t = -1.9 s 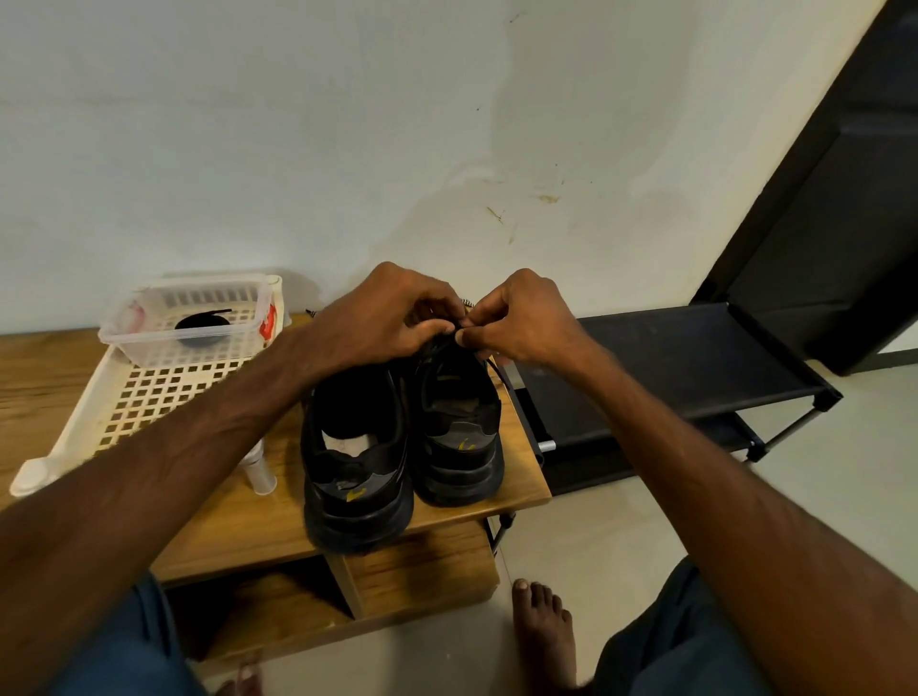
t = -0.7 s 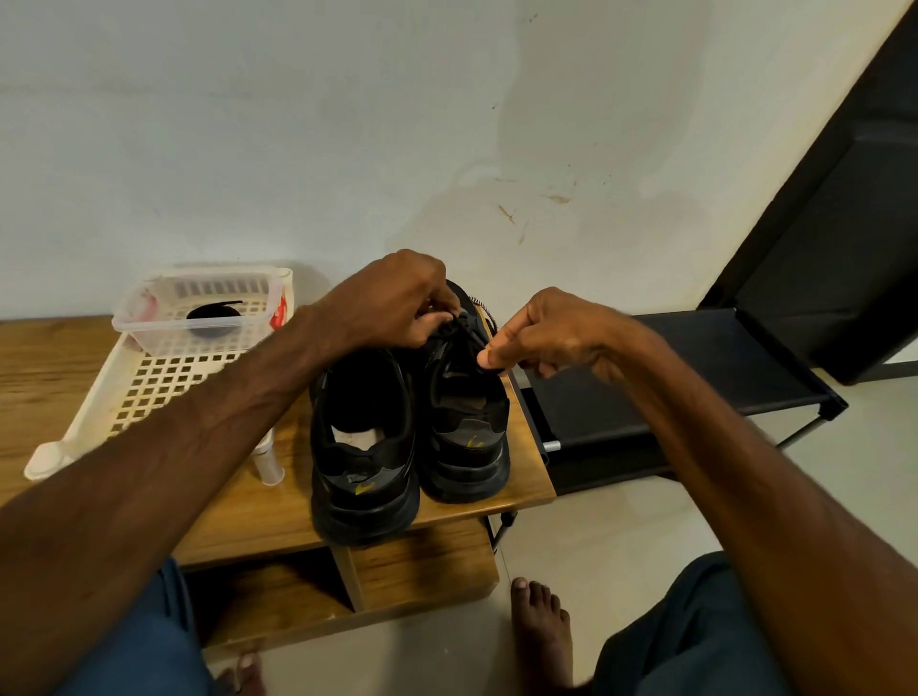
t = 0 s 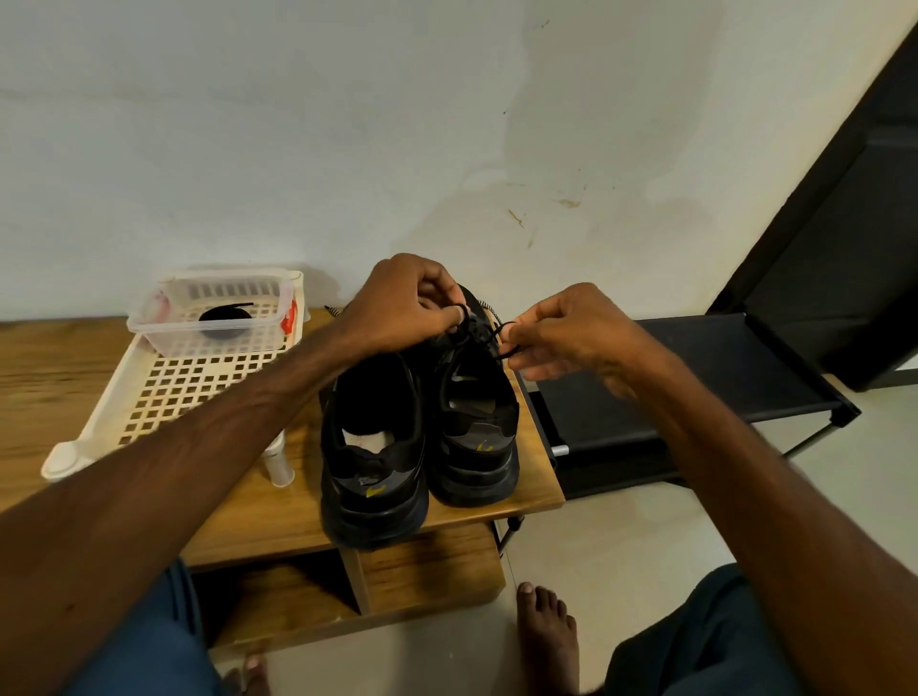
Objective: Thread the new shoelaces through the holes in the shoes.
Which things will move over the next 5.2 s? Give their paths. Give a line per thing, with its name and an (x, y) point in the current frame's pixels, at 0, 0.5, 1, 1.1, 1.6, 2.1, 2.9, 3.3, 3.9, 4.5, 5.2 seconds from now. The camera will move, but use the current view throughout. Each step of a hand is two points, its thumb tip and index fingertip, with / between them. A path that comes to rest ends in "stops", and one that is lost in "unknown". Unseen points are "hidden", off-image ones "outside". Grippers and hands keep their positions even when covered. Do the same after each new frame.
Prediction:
black shoelace: (485, 333) (486, 338) (491, 351) (494, 354) (483, 334) (470, 330) (471, 331) (463, 327) (465, 327) (467, 328) (474, 330)
left hand: (459, 313)/(459, 308) (461, 320)/(460, 314) (453, 318)/(454, 309) (454, 318)/(454, 310) (462, 322)/(462, 312) (460, 324)/(455, 318) (464, 331)/(460, 329) (450, 302)/(444, 306) (447, 323)/(445, 302) (451, 328)/(453, 327) (460, 332)/(487, 319)
right hand: (506, 334)/(510, 340) (494, 369)/(504, 360) (525, 378)/(538, 385) (528, 390)/(547, 392) (493, 381)/(511, 364) (475, 348)/(486, 345) (480, 348)/(488, 342) (486, 346)/(492, 350) (481, 351)/(491, 354) (483, 358)/(492, 357) (449, 365)/(489, 353)

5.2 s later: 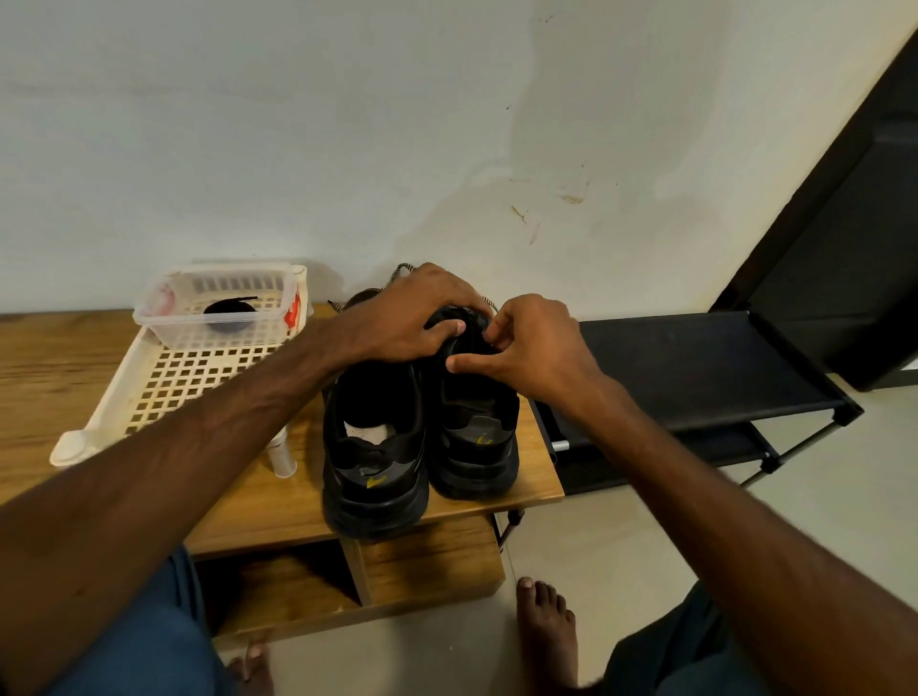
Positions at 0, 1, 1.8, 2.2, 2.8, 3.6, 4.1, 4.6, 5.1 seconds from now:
black shoelace: (229, 311) (229, 311) (229, 311) (229, 311) hidden hidden (241, 311) (323, 256) (381, 320)
black sneaker: (374, 433) (374, 433) (374, 433) (374, 433) (374, 433) (368, 400) (354, 381) stops
left hand: (462, 326)/(488, 314) (453, 331)/(454, 328) (455, 326)/(453, 331) (400, 312)/(402, 316) (268, 326)/(269, 298) (246, 304)/(237, 294) (261, 315)/(223, 298) (323, 263)/(324, 238) (313, 324)/(317, 308)
right hand: (450, 359)/(490, 348) (504, 349)/(488, 338) (529, 351)/(512, 367) (507, 340)/(473, 312) (378, 362)/(353, 326) (387, 302)/(368, 297) (371, 293)/(353, 294) (344, 268)/(340, 256) (504, 276)/(483, 277)

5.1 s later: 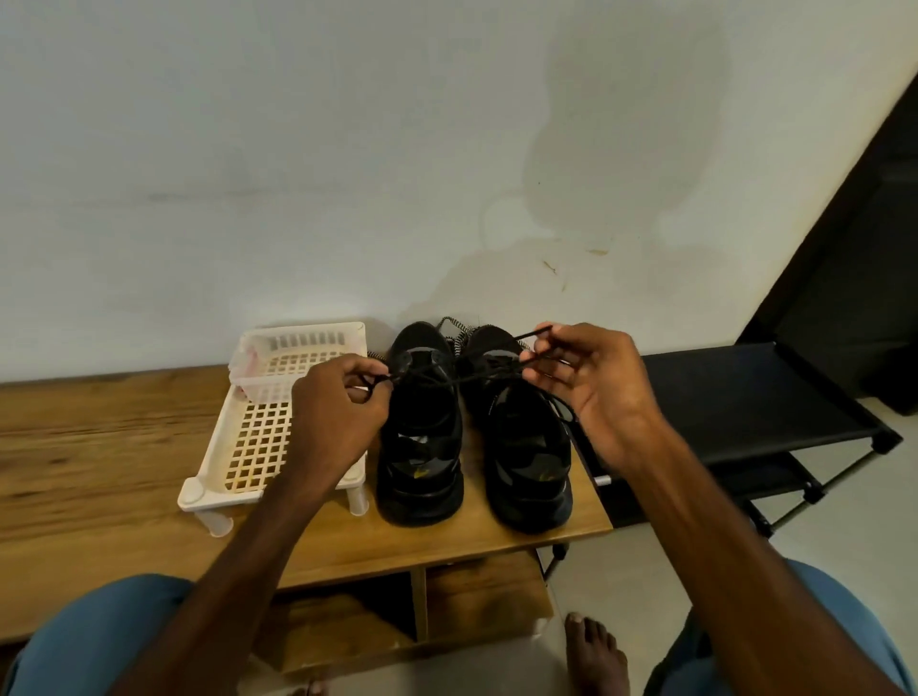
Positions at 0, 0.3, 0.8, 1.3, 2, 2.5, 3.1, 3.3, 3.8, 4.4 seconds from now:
black shoelace: (452, 377) (461, 374) (492, 393) (448, 307) (428, 329) (481, 388) (451, 343) (468, 316) (490, 339) (492, 367)
left hand: (386, 379)/(389, 365) (352, 361)/(354, 329) (465, 407)/(469, 341) (269, 309)/(254, 310) (388, 313)/(400, 331) (424, 326)/(441, 327) (372, 319)/(390, 335) (317, 325)/(330, 329) (319, 326)/(342, 331) (475, 280)/(500, 332)
right hand: (552, 335)/(534, 337) (576, 313)/(566, 307) (522, 363)/(505, 362) (636, 314)/(635, 295) (495, 375)/(486, 383) (552, 317)/(523, 345) (541, 344)/(530, 365) (613, 285)/(615, 339) (711, 262)/(634, 254) (465, 395)/(470, 334)

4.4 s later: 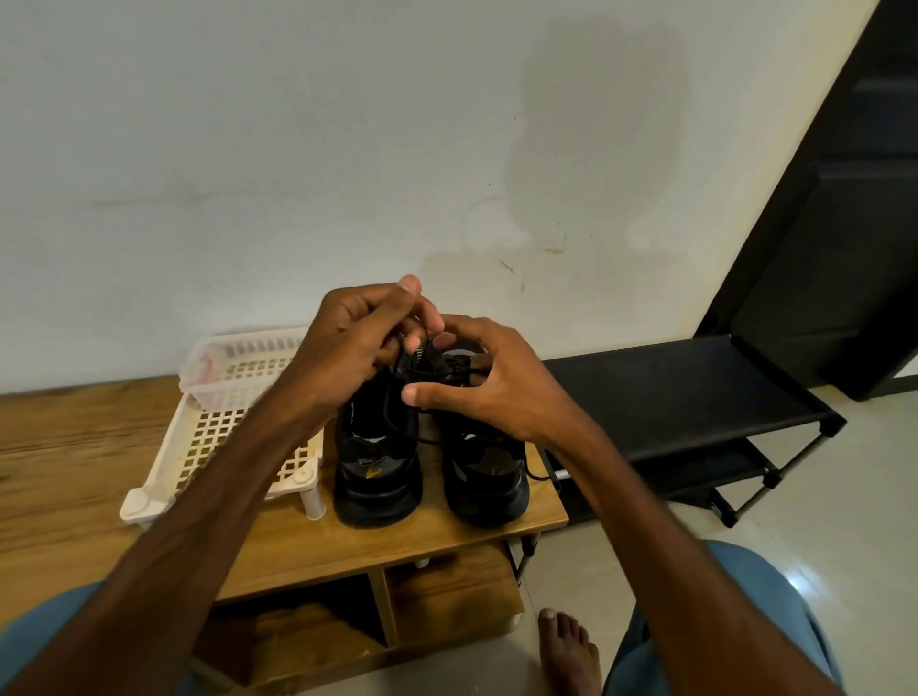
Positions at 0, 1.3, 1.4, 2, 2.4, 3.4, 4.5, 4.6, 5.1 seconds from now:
black shoelace: (420, 359) (402, 364) (405, 355) (388, 357) (418, 319) (368, 358) stops
left hand: (409, 276)/(437, 326) (385, 311)/(385, 317) (402, 309)/(404, 312) (370, 331)/(375, 331) (375, 343)/(362, 339) (359, 361)/(359, 357) (358, 367)/(364, 355) (362, 364)/(365, 356) (351, 355)/(357, 356)
right hand: (403, 389)/(413, 331) (461, 314)/(477, 312) (412, 314)/(420, 299) (390, 340)/(386, 327) (435, 271)/(430, 276) (369, 354)/(369, 353) (376, 368)/(375, 373) (375, 369)/(371, 371) (377, 367)/(371, 366)

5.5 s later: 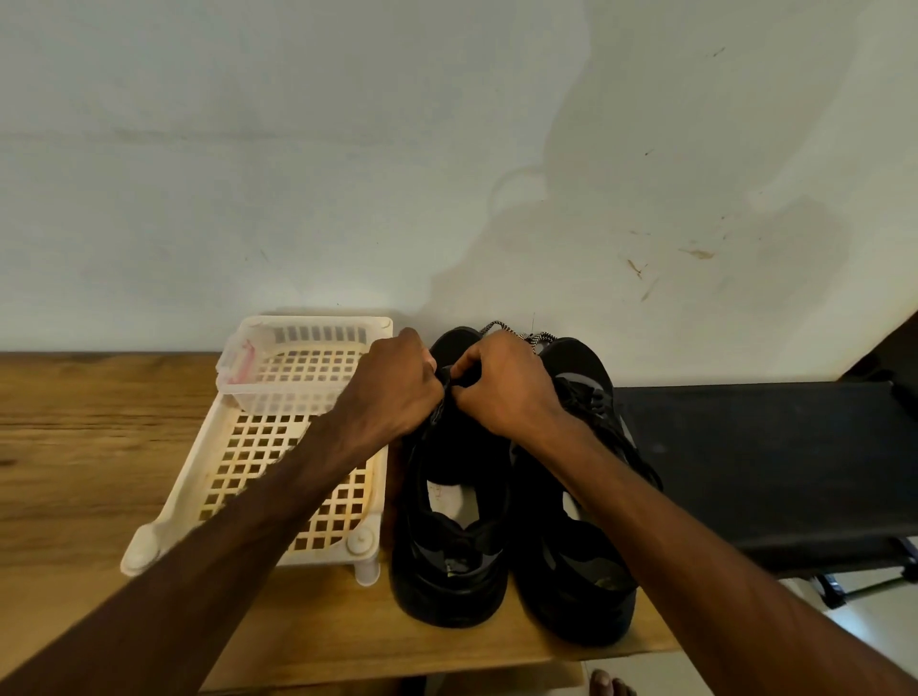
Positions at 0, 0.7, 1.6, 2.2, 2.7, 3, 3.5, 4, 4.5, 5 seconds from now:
black shoelace: (445, 376) (388, 368) (401, 266) (413, 343) (398, 316) (506, 310) (416, 251) (492, 327) (419, 316) (490, 334)
left hand: (425, 367)/(432, 374) (349, 267)/(357, 267) (348, 213)/(369, 241) (427, 350)/(399, 377) (376, 286)/(384, 296) (477, 334)/(461, 266) (322, 201)/(337, 226) (505, 338)/(513, 296) (351, 287)/(372, 298) (481, 345)/(494, 324)
right hand: (454, 387)/(450, 374) (454, 378)/(456, 378) (485, 389)/(484, 365) (486, 339)/(486, 334) (543, 252)/(533, 216) (533, 262)/(522, 220) (551, 320)/(544, 318) (520, 327)/(500, 314) (546, 348)/(526, 343) (493, 339)/(503, 347)

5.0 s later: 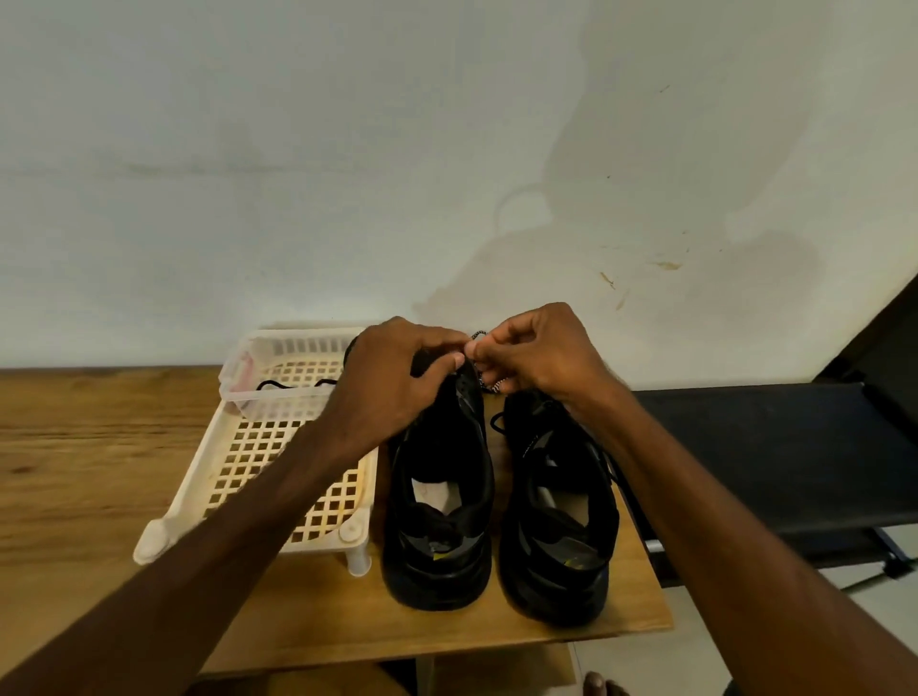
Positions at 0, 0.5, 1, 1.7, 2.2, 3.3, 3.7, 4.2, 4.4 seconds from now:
black shoelace: (468, 342) (406, 358) (358, 347) (358, 351) (364, 351) (415, 312) (401, 319) (417, 337) (437, 342)
left hand: (459, 352)/(471, 333) (427, 362)/(427, 363) (446, 385)/(449, 383) (444, 389)/(451, 386) (453, 392)/(454, 378) (399, 296)/(397, 287) (369, 273)/(373, 276) (407, 335)/(408, 335) (431, 343)/(437, 332)
right hand: (470, 346)/(481, 354) (444, 419)/(467, 402) (476, 400)/(455, 379) (479, 400)/(455, 375) (480, 372)/(476, 396) (517, 317)/(509, 329) (487, 337)/(480, 342) (481, 367)/(482, 361) (483, 377)/(488, 383)

